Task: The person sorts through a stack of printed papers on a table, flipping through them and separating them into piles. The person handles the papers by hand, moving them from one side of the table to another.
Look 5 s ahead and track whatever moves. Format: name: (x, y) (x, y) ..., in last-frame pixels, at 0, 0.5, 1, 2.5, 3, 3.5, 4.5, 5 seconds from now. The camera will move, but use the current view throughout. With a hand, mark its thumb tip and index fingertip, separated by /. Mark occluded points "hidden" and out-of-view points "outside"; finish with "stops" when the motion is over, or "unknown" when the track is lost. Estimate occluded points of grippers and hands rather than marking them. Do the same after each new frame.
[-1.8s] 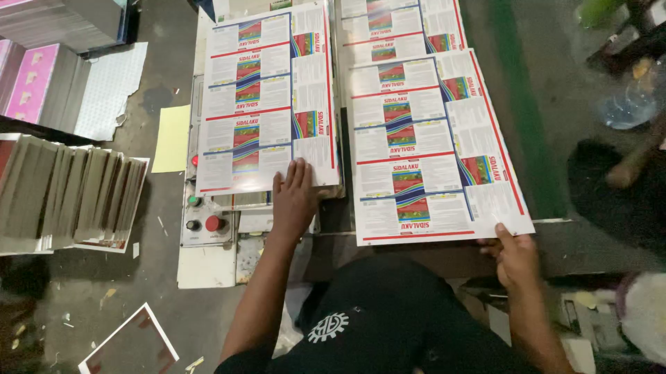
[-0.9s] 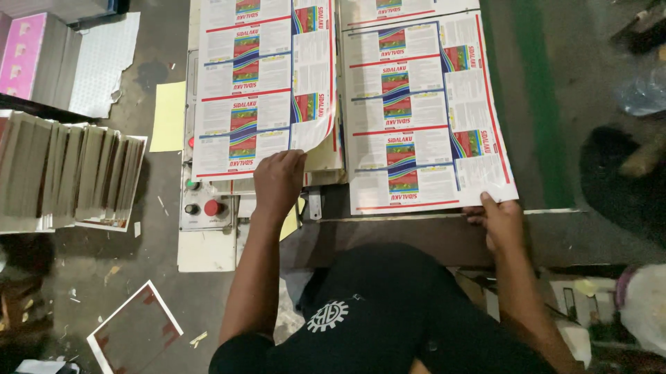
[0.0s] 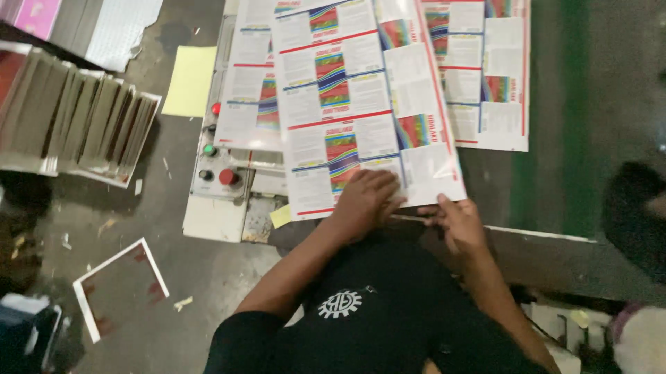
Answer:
printed label sheet: (364, 104) (422, 123) (471, 135) (539, 52) (539, 52) hidden hidden hidden
printed label sheet: (250, 68) (250, 68) (250, 68) (350, 57) (437, 99) (486, 116) (499, 98) (543, 58)
printed label sheet: hidden hidden hidden hidden (275, 65) (275, 65) (327, 60) (362, 77)
left hand: (400, 200)/(396, 185) (201, 164)/(192, 167) (210, 170)/(201, 173) (325, 134)/(325, 134) (409, 199)/(416, 182) (363, 155)/(357, 133) (343, 134)/(335, 135) (395, 170)/(398, 166)
right hand: (441, 196)/(431, 196) (520, 222)/(518, 215) (532, 247)/(529, 243) (488, 208)/(487, 195) (422, 202)/(415, 186) (505, 214)/(498, 207) (510, 192)/(507, 188) (453, 199)/(449, 185)

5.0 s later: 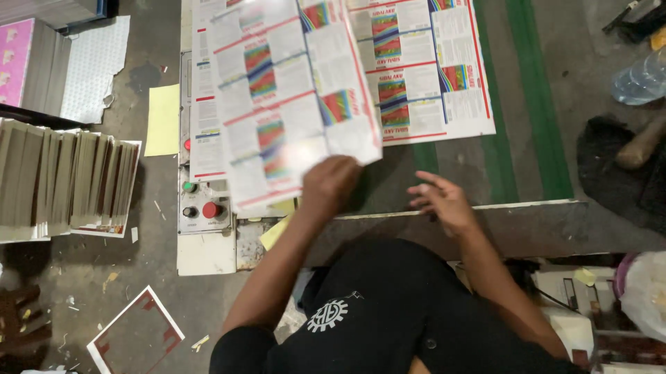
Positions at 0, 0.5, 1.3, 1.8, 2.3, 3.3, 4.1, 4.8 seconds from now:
printed label sheet: (291, 91) (359, 118) (432, 127) (420, 98) (428, 64) hidden hidden hidden
printed label sheet: hidden (236, 90) (263, 79) (268, 89) (309, 109) (436, 129) (421, 107) (436, 50)
printed label sheet: hidden hidden hidden hidden (213, 92) (213, 92) (268, 88) (314, 116)
left hand: (355, 171)/(356, 166) (347, 173)/(345, 169) (297, 151)/(295, 152) (311, 156)/(308, 157) (374, 191)/(371, 187) (309, 164)/(300, 145) (309, 155)/(306, 157) (387, 197)/(385, 193)
right hand: (425, 185)/(421, 173) (451, 185)/(442, 184) (509, 213)/(502, 209) (486, 175)/(481, 171) (430, 192)/(426, 179) (518, 205)/(513, 200) (486, 188)/(480, 186) (415, 199)/(408, 186)

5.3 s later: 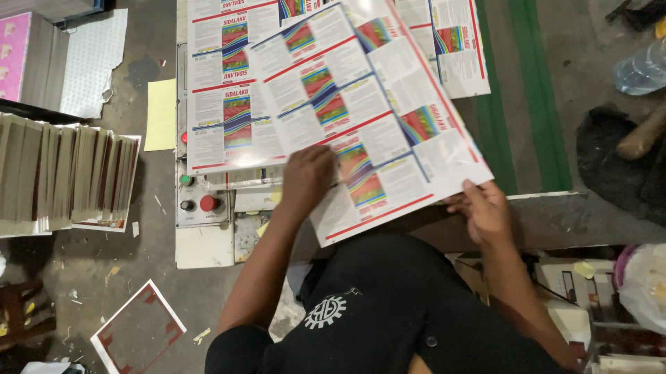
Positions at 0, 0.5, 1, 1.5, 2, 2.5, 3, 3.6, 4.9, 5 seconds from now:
printed label sheet: (366, 119) (438, 120) (433, 118) (421, 89) (421, 43) (421, 43) hidden hidden hidden hidden
printed label sheet: (234, 83) (234, 83) (234, 83) (260, 73) (262, 76) (325, 112) (405, 112) (426, 117) (417, 19) (417, 19)
printed label sheet: hidden hidden hidden hidden hidden (212, 94) (212, 94) (260, 81) (350, 113) (368, 112)
left hand: (334, 166)/(333, 158) (307, 158)/(297, 139) (297, 159)/(295, 144) (297, 158)/(295, 148) (277, 142)/(274, 142) (393, 203)/(388, 189) (316, 162)/(304, 144) (301, 156)/(294, 159) (356, 184)/(352, 171) (342, 181)/(338, 168)
right hand: (465, 183)/(457, 180) (519, 202)/(513, 197) (506, 208)/(500, 202) (488, 170)/(483, 166) (470, 186)/(470, 172) (399, 192)/(391, 194) (494, 191)/(488, 188) (497, 200)/(492, 195) (451, 180)/(444, 175) (465, 183)/(460, 177)

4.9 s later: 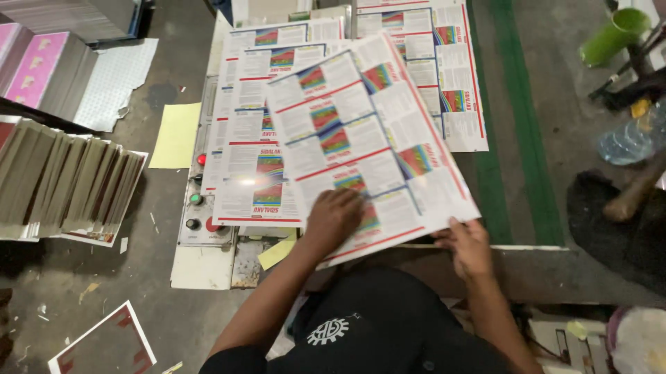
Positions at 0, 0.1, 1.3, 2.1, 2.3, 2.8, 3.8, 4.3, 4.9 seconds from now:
printed label sheet: (366, 148) (380, 149) (429, 149) (438, 92) (438, 92) hidden hidden hidden hidden
printed label sheet: (260, 140) (260, 140) (295, 113) (343, 142) (357, 146) (441, 151) (436, 137) (458, 97) (458, 97)
printed label sheet: hidden hidden hidden (241, 118) (241, 118) (241, 118) (288, 108) (318, 130) (391, 141)
left hand: (363, 214)/(360, 201) (349, 209)/(347, 197) (313, 198)/(310, 194) (394, 240)/(390, 227) (383, 235)/(381, 215) (320, 210)/(316, 183) (298, 178)/(299, 174) (354, 210)/(352, 203) (343, 216)/(340, 205)
right hand: (450, 220)/(444, 215) (464, 223)/(459, 218) (483, 236)/(479, 233) (400, 236)/(392, 223) (426, 224)/(419, 220) (506, 238)/(502, 231) (484, 220)/(478, 218) (437, 226)/(434, 214) (465, 223)/(459, 218)

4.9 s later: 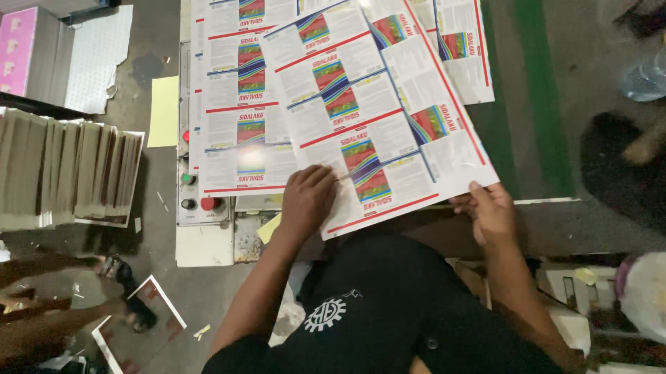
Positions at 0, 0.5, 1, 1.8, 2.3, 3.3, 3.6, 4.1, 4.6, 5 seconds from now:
printed label sheet: (375, 109) (441, 113) (434, 121) (427, 53) (427, 53) hidden hidden hidden hidden hidden
printed label sheet: (245, 109) (245, 109) (272, 83) (266, 86) (338, 117) (443, 122) (433, 115) (430, 76) (435, 38) hidden
printed label sheet: hidden hidden hidden hidden (234, 116) (269, 89) (275, 87) (274, 81) (326, 113) (391, 101)
left hand: (339, 190)/(335, 179) (300, 179)/(301, 165) (294, 159)/(293, 157) (301, 173)/(299, 162) (391, 209)/(386, 190) (296, 159)/(288, 158) (295, 162)/(294, 158) (276, 153)/(272, 146) (395, 205)/(394, 191) (331, 172)/(311, 148)
right hand: (471, 185)/(465, 179) (524, 202)/(520, 195) (507, 213)/(503, 207) (481, 182)/(484, 170) (423, 185)/(416, 180) (518, 208)/(513, 203) (498, 205)/(492, 200) (491, 169)/(490, 160) (406, 198)/(399, 188) (483, 175)/(481, 169)

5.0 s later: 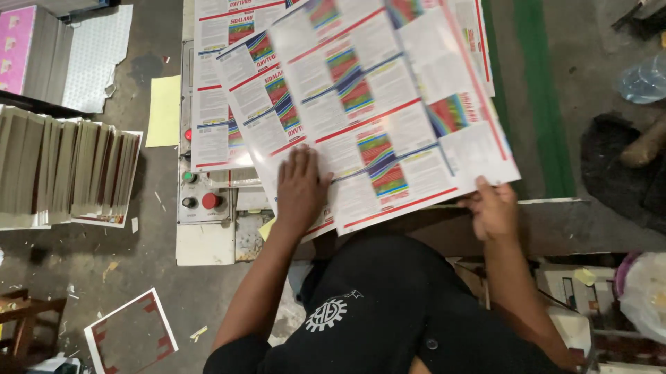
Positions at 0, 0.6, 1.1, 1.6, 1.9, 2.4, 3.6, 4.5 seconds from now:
printed label sheet: (390, 104) (447, 120) (434, 115) (422, 73) (434, 41) (434, 41) hidden hidden
printed label sheet: (273, 119) (279, 106) (268, 91) (285, 98) (329, 106) (401, 114) (429, 118) (396, 36)
printed label sheet: hidden hidden hidden hidden (216, 81) (216, 81) (261, 80) (285, 124)
left hand: (330, 174)/(310, 151) (318, 190)/(305, 154) (268, 167)/(269, 151) (303, 178)/(307, 160) (361, 203)/(365, 181) (327, 162)/(320, 140) (295, 151)/(296, 147) (378, 197)/(376, 183)
right hand: (478, 179)/(477, 173) (516, 207)/(515, 199) (501, 204)/(497, 198) (484, 170)/(482, 161) (423, 197)/(418, 184) (483, 188)/(483, 179) (487, 200)/(487, 191) (419, 176)/(411, 175)

